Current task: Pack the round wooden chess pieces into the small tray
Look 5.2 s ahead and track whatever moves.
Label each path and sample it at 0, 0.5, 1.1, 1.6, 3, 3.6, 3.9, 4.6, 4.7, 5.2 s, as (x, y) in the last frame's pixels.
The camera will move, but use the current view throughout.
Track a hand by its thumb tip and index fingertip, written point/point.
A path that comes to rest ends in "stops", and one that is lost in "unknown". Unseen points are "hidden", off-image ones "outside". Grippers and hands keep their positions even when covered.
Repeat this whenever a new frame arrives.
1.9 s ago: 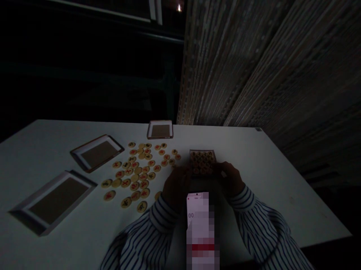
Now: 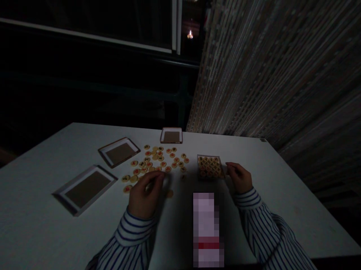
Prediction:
round wooden chess piece: (149, 191) (149, 191) hidden hidden (150, 187) (173, 186) (190, 181) (216, 164) (218, 163) (215, 164)
left hand: (162, 177)/(162, 175) (120, 177)/(120, 177) (118, 189)/(118, 183) (136, 197)/(138, 189) (144, 191)/(149, 186) (170, 183)/(173, 181) (186, 178)/(188, 178) (200, 171)/(201, 170) stops
right hand: (229, 167)/(225, 165) (223, 164)/(220, 160) (197, 158)/(195, 154) (172, 181)/(167, 179) (150, 190)/(156, 187) (174, 193)/(175, 186) (190, 187)/(190, 181) (215, 167)/(213, 164) (216, 165)/(215, 161) (216, 167)/(215, 166)

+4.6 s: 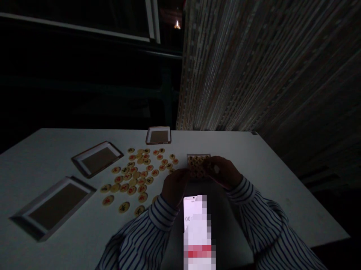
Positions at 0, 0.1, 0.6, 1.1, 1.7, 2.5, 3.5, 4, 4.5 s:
left hand: (189, 173)/(191, 171) (188, 174)/(190, 172) (188, 174)/(191, 173) (188, 175)/(190, 173) (188, 176)/(191, 174) (187, 175)/(190, 173) (139, 174)/(139, 170) (104, 192)/(106, 188) (131, 207)/(135, 198)
right hand: (204, 168)/(203, 165) (206, 166)/(205, 161) (206, 167)/(206, 165) (206, 168)/(208, 168) (208, 168)/(207, 168) (207, 169)/(207, 169) (211, 156)/(207, 155) (198, 168)/(196, 166) (168, 189)/(165, 188)

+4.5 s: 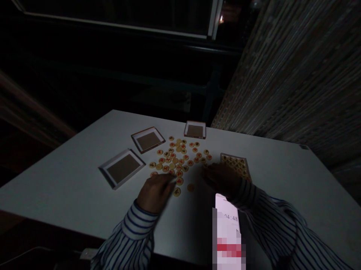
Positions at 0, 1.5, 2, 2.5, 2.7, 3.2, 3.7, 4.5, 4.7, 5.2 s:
round wooden chess piece: (179, 181) (179, 181) (179, 181) (179, 179) (182, 181) (199, 185) (219, 182) (245, 165) (248, 162) (246, 166)
left hand: (173, 184)/(175, 178) (176, 180)/(177, 177) (167, 182)/(172, 177) (170, 183)/(173, 179) (178, 183)/(180, 180) (197, 187)/(199, 185) (218, 182)/(220, 182) (230, 165)/(229, 163) (227, 166)/(225, 163) (223, 168)/(223, 165)
right hand: (203, 179)/(199, 177) (188, 182)/(184, 177) (181, 186)/(178, 182) (180, 183)/(180, 178) (183, 184)/(184, 180) (204, 192)/(199, 187) (224, 187)/(220, 182) (248, 171)/(245, 164) (252, 167)/(248, 160) (249, 171)/(248, 168)

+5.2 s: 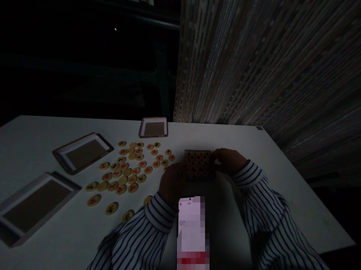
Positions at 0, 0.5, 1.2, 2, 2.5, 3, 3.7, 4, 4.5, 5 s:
round wooden chess piece: (171, 157) (171, 157) (171, 157) hidden hidden hidden (172, 155) (173, 156) (177, 151) (188, 148)
left hand: (185, 169)/(187, 165) (185, 169)/(187, 166) (185, 169)/(187, 166) (173, 160)/(174, 155) (164, 143)/(166, 139) (173, 156)/(172, 156) (173, 156)/(169, 159) (173, 155)/(170, 159) (177, 151)/(175, 154) (189, 152)/(189, 146)
right hand: (213, 166)/(212, 162) (213, 167)/(211, 165) (212, 168)/(212, 167) (218, 154)/(212, 150) (201, 140)/(197, 136) (198, 145)/(194, 140) (198, 145)/(194, 140) (197, 146)/(194, 140) (199, 145)/(195, 139) (204, 147)/(199, 142)

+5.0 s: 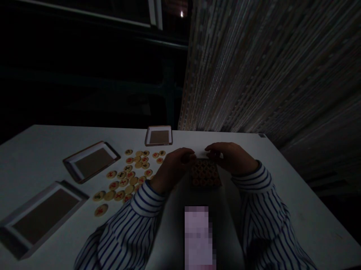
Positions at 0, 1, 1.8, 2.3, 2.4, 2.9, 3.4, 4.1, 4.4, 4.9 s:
round wooden chess piece: (193, 157) (203, 156) (205, 157) (214, 159) (214, 159) (212, 162) (212, 162) (212, 162) hidden hidden
left hand: (195, 161)/(195, 155) (201, 156)/(200, 155) (202, 160)/(199, 153) (191, 165)/(191, 154) (191, 164)/(190, 154) (190, 165)/(190, 156) (190, 165)/(190, 156) (190, 164)/(189, 157) (190, 164)/(189, 156) (176, 152)/(177, 147)
right hand: (210, 156)/(205, 151) (207, 161)/(201, 156) (209, 161)/(206, 154) (217, 165)/(214, 161) (217, 167)/(213, 163) (215, 168)/(212, 165) (215, 168)/(212, 166) (214, 168)/(211, 166) (216, 167)/(213, 163) (223, 153)/(221, 154)

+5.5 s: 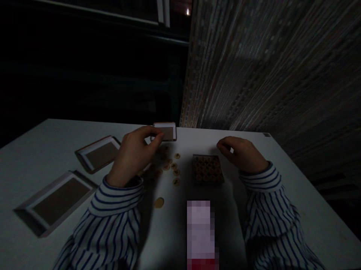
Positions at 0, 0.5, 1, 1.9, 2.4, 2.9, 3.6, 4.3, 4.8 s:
round wooden chess piece: hidden hidden hidden hidden hidden hidden (132, 189) (156, 187) (183, 182)
left hand: (161, 135)/(162, 134) (138, 132)/(140, 131) (90, 165)/(93, 160) (102, 191)/(108, 184) (119, 196)/(127, 189) (112, 194)/(120, 184) (117, 193)/(124, 185) (155, 194)/(157, 184) (179, 184)/(184, 180)
right hand: (221, 147)/(218, 148) (220, 147)/(214, 142) (221, 141)/(217, 132) (158, 168)/(158, 169) (137, 194)/(142, 190) unknown

